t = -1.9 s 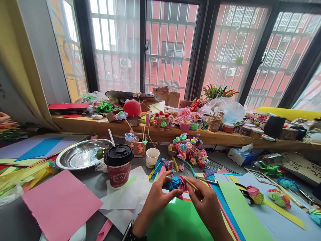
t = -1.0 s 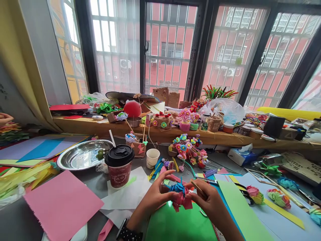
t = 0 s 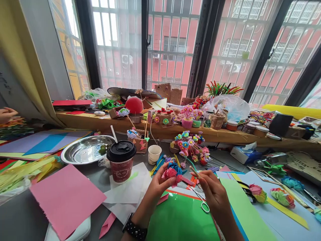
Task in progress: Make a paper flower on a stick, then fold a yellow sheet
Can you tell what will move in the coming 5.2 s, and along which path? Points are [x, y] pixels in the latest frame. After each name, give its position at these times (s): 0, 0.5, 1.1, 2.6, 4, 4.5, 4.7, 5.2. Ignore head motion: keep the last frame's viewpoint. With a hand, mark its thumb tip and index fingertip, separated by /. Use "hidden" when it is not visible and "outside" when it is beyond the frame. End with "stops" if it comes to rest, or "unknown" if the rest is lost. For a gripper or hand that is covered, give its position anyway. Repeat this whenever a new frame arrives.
blue and pink paper flower: [173, 173] [176, 179] [178, 182] [179, 186] stops
thin wooden stick: [203, 182] [206, 196] [204, 197] [210, 200] [216, 210] [212, 206] [210, 203] [213, 205]
left hand: [175, 178]/[171, 163] [179, 184]/[176, 167] [176, 179]/[179, 170] [179, 190]/[179, 194] stops
right hand: [200, 180]/[191, 176] [186, 193]/[187, 195] [183, 194]/[185, 197] [179, 191]/[180, 196] [181, 188]/[183, 196] stops

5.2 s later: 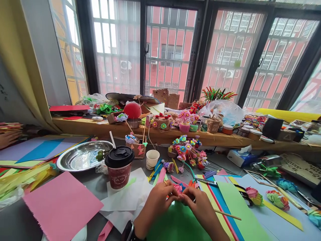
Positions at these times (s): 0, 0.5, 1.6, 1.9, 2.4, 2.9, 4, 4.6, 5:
blue and pink paper flower: [179, 190] [180, 190] [177, 187] [178, 187] [178, 186] [178, 185] [178, 184] [172, 186] [171, 186]
thin wooden stick: [211, 209] [214, 211] [209, 204] [208, 205] [208, 203] [209, 205] [209, 201] [194, 197] [194, 196]
left hand: [178, 198]/[178, 199] [177, 199]/[179, 199] [175, 197]/[177, 198] [175, 197]/[177, 198] [175, 198]/[177, 198] [173, 195]/[175, 198] [174, 192]/[177, 195] [162, 173]/[176, 171] [168, 180]/[172, 179]

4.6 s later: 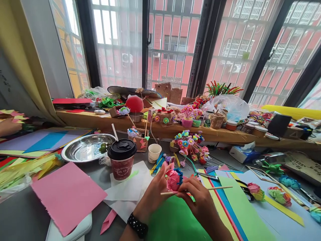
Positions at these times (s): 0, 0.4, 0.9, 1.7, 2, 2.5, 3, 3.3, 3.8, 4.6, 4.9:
blue and pink paper flower: [174, 179] [173, 179] [173, 179] [174, 179] [172, 180] [171, 183] [172, 181] [171, 180] [172, 180] [170, 182] [172, 173]
thin wooden stick: [197, 190] [196, 190] [194, 190] [196, 188] [195, 189] [196, 189] [195, 189] [195, 189] [195, 189] [201, 190] [203, 189]
left hand: [165, 166]/[178, 165] [170, 173]/[174, 173] [172, 175]/[176, 172] [170, 174]/[175, 169] [167, 168]/[174, 169] [170, 171]/[173, 170] [171, 170]/[174, 171] [171, 171]/[176, 171] [170, 171]/[172, 171] [165, 164]/[172, 169] [160, 165]/[176, 163]
right hand: [180, 192]/[179, 194] [179, 190]/[179, 193] [179, 192]/[178, 192] [179, 190]/[180, 192] [176, 193]/[179, 196] [177, 193]/[179, 195] [178, 191]/[178, 194] [178, 190]/[179, 194] [176, 193]/[178, 196] [187, 186]/[181, 181] [190, 182]/[185, 181]

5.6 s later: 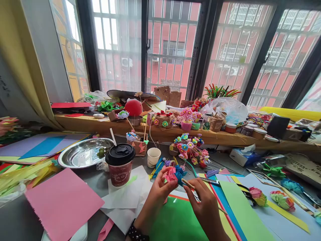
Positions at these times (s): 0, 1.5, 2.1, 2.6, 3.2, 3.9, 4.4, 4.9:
blue and pink paper flower: [174, 176] [180, 188] [180, 190] [180, 188] [180, 204] [178, 207] stops
thin wooden stick: [203, 195] [209, 203] [208, 204] [204, 199] [206, 202] [200, 203] stops
left hand: [176, 180]/[172, 168] [183, 193]/[187, 186] [183, 193]/[188, 188] [184, 195]/[186, 196] [181, 192]/[179, 194] [178, 195]/[178, 195] [174, 193]/[177, 194] [174, 195]/[177, 194]
right hand: [187, 188]/[184, 185] [186, 187]/[187, 194] [186, 186]/[187, 195] [186, 188]/[183, 189] [185, 193]/[182, 196] [186, 197]/[181, 197] [187, 197]/[179, 195] [187, 199]/[179, 196]

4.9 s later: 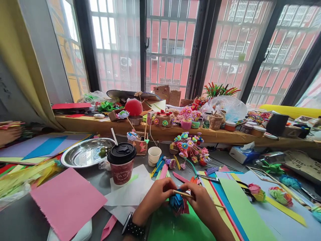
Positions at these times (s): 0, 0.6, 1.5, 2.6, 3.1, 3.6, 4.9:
blue and pink paper flower: [178, 204] [177, 206] [178, 184] [182, 183] [178, 182] [175, 178] [180, 186]
thin wooden stick: [198, 199] [199, 200] [201, 192] [204, 190] [201, 190] [202, 191] [205, 195]
left hand: [175, 193]/[178, 191] [174, 197]/[177, 196] [182, 188]/[176, 170] [191, 199]/[182, 170] [185, 190]/[182, 171] [183, 186]/[178, 169] [180, 185]/[182, 180]
right hand: [187, 196]/[179, 193] [183, 196]/[178, 197] [189, 184]/[186, 180] [193, 183]/[190, 179] [189, 184]/[186, 182] [191, 184]/[187, 175] [186, 195]/[186, 195]

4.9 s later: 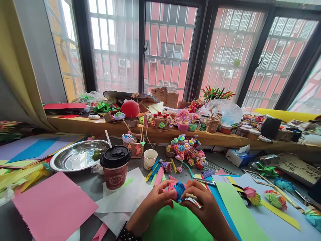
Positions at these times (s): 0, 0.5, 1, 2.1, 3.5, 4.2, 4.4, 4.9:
blue and pink paper flower: [176, 191] [173, 192] [173, 185] [173, 184] [176, 194] [178, 192] [178, 192] [177, 190]
thin wooden stick: [201, 201] [197, 202] [200, 199] [203, 201] [211, 211] [213, 216] [214, 216] [212, 211]
left hand: [175, 190]/[178, 185] [177, 203]/[178, 183] [175, 189]/[174, 174] [171, 181]/[173, 174] [175, 197]/[176, 200] [177, 199]/[178, 201] stops
right hand: [182, 201]/[182, 201] [180, 202]/[180, 205] [183, 195]/[182, 198] [179, 194]/[179, 199] [176, 195]/[178, 201] [176, 196]/[180, 203] [177, 196]/[180, 203] [179, 197]/[180, 204]

